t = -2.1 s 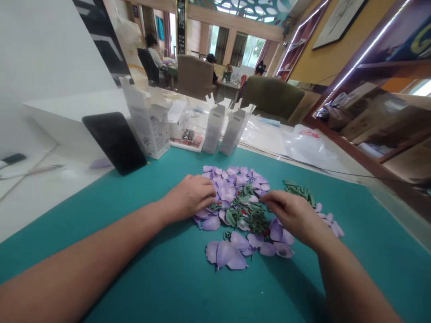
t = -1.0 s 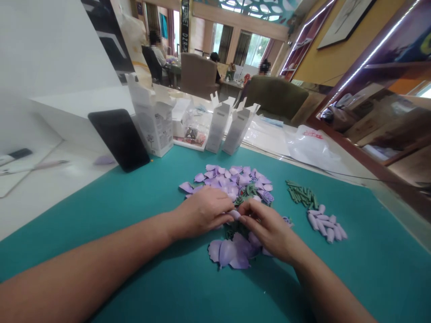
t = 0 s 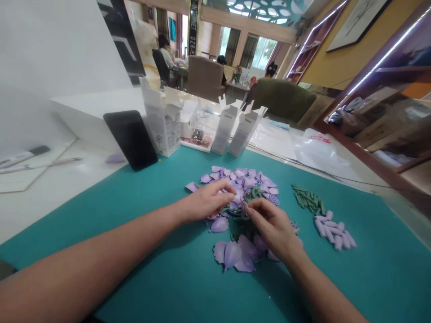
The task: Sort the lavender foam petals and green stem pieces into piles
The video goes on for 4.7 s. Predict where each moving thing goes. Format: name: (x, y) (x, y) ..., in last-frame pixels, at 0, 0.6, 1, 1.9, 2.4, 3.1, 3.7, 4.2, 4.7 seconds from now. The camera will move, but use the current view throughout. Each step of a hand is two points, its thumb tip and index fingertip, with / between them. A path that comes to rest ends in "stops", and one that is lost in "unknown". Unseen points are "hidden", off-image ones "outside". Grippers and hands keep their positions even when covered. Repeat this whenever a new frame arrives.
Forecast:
small bunch of lavender foam petals: hidden hidden (220, 203) (223, 207) (223, 211) (224, 208) (223, 212) (227, 209) (226, 207)
left hand: (236, 197)/(236, 197) (241, 195)/(232, 202) (233, 193)/(236, 193) (238, 197)/(240, 200) (245, 199)/(240, 202) (239, 202)/(235, 202) (246, 201)/(235, 203) (243, 197)/(242, 198) (244, 197)/(239, 199)
right hand: (245, 208)/(246, 216) (262, 202)/(255, 200) (268, 201)/(259, 199) (265, 206)/(259, 201) (257, 199)/(260, 199) (289, 200)/(277, 190) (288, 195)/(275, 183) (257, 215)/(238, 200) (299, 241)/(299, 249)

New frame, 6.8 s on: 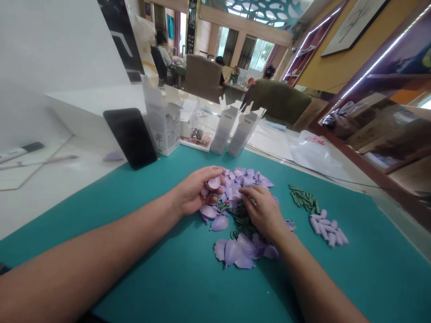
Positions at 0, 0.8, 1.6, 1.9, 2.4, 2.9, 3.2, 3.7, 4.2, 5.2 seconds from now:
small bunch of lavender foam petals: (213, 185) (215, 192) (231, 203) (257, 219) (339, 265) (407, 304) outside (407, 298) (399, 291) (380, 275)
left hand: (225, 171)/(224, 173) (231, 179)/(227, 183) (238, 191)/(237, 190) (260, 214)/(254, 199) (368, 299)/(380, 300) (420, 321)/(413, 317) outside/(419, 300) (385, 271)/(396, 253) (305, 227)/(318, 235) (232, 186)/(230, 194)
right hand: (244, 196)/(236, 193) (238, 200)/(238, 202) (239, 199)/(231, 189) (295, 210)/(286, 206) (408, 270)/(390, 261) (429, 293)/(409, 282) outside/(403, 279) (369, 280)/(366, 262) (366, 264)/(358, 259) (257, 201)/(254, 201)

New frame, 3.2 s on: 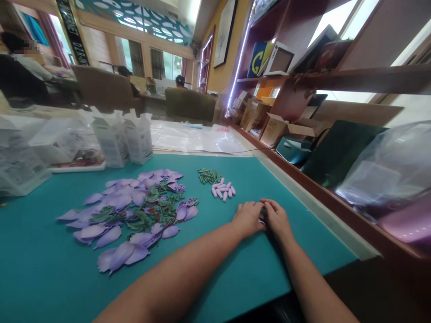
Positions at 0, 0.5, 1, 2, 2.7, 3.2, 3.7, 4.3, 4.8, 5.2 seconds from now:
small bunch of lavender foam petals: (263, 216) (248, 212) (242, 211) (227, 208) stops
handful of lavender foam petals: hidden hidden hidden hidden (120, 203) (80, 200) (72, 209) (82, 221) (104, 228) (105, 237)
left hand: (265, 227)/(264, 209) (240, 203)/(245, 189) (155, 204)/(166, 204) (97, 199)/(103, 207) (105, 207)/(116, 202) (82, 188)/(81, 198) (80, 194)/(69, 198) (90, 195)/(95, 199) (114, 215)/(117, 214) (108, 236)/(119, 219)
right hand: (264, 202)/(259, 202) (241, 214)/(243, 203) (247, 204)/(247, 204) (153, 200)/(152, 201) (122, 200)/(135, 204) (98, 228)/(94, 229) (91, 262)/(77, 255) (111, 216)/(112, 218) (117, 207)/(117, 206) (126, 193)/(117, 193)

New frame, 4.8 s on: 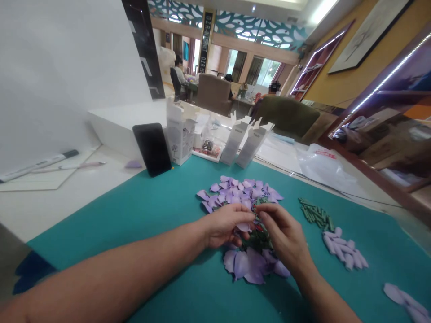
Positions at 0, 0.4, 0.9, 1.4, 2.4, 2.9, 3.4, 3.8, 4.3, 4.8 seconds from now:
handful of lavender foam petals: (243, 226) (245, 236) (240, 228) (236, 216) (236, 226) (235, 222) (236, 217) (235, 210) (232, 215) (233, 218)
left hand: (256, 220)/(253, 218) (251, 240)/(256, 226) (249, 210)/(251, 218) (235, 192)/(248, 207) (249, 212)/(247, 213) (243, 204)/(246, 211) (243, 196)/(247, 207) (246, 202)/(242, 199) (241, 211)/(241, 201) (242, 216)/(243, 205)
right hand: (260, 213)/(255, 211) (246, 194)/(236, 188) (239, 187)/(231, 185) (249, 204)/(237, 204) (244, 183)/(248, 184) (248, 178)/(250, 186) (255, 201)/(249, 203) (277, 192)/(272, 192) (256, 186)/(250, 182) (257, 189)/(254, 187)

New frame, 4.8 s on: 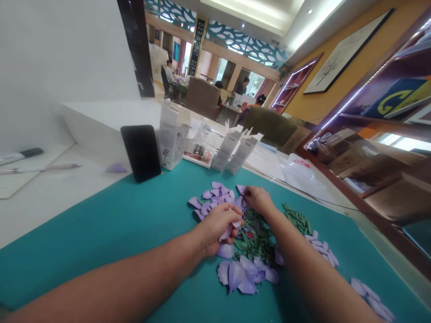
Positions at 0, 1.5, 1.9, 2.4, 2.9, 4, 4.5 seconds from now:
handful of lavender foam petals: (230, 228) (233, 232) (239, 242) (236, 229) (228, 215) (208, 190) (216, 199)
left hand: (239, 225)/(238, 214) (250, 224)/(244, 220) (248, 239)/(255, 232) (241, 205)/(247, 223) (230, 187)/(237, 203) (209, 169)/(215, 179) (209, 176)/(225, 191)
right hand: (247, 196)/(244, 194) (257, 203)/(253, 206) (237, 193)/(234, 194) (236, 190)/(236, 195) (244, 203)/(242, 208) (234, 193)/(231, 195) (228, 187)/(225, 185)

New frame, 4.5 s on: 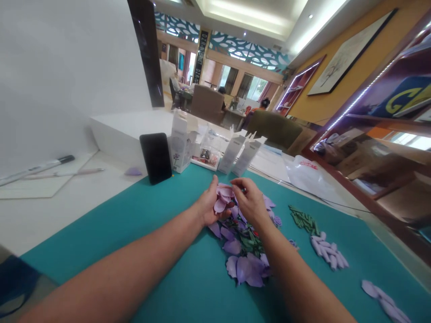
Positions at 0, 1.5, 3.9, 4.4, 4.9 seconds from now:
handful of lavender foam petals: (224, 198) (273, 220) (401, 290) stops
left hand: (217, 177)/(231, 191) (271, 236)/(266, 199) (256, 232)/(247, 234) stops

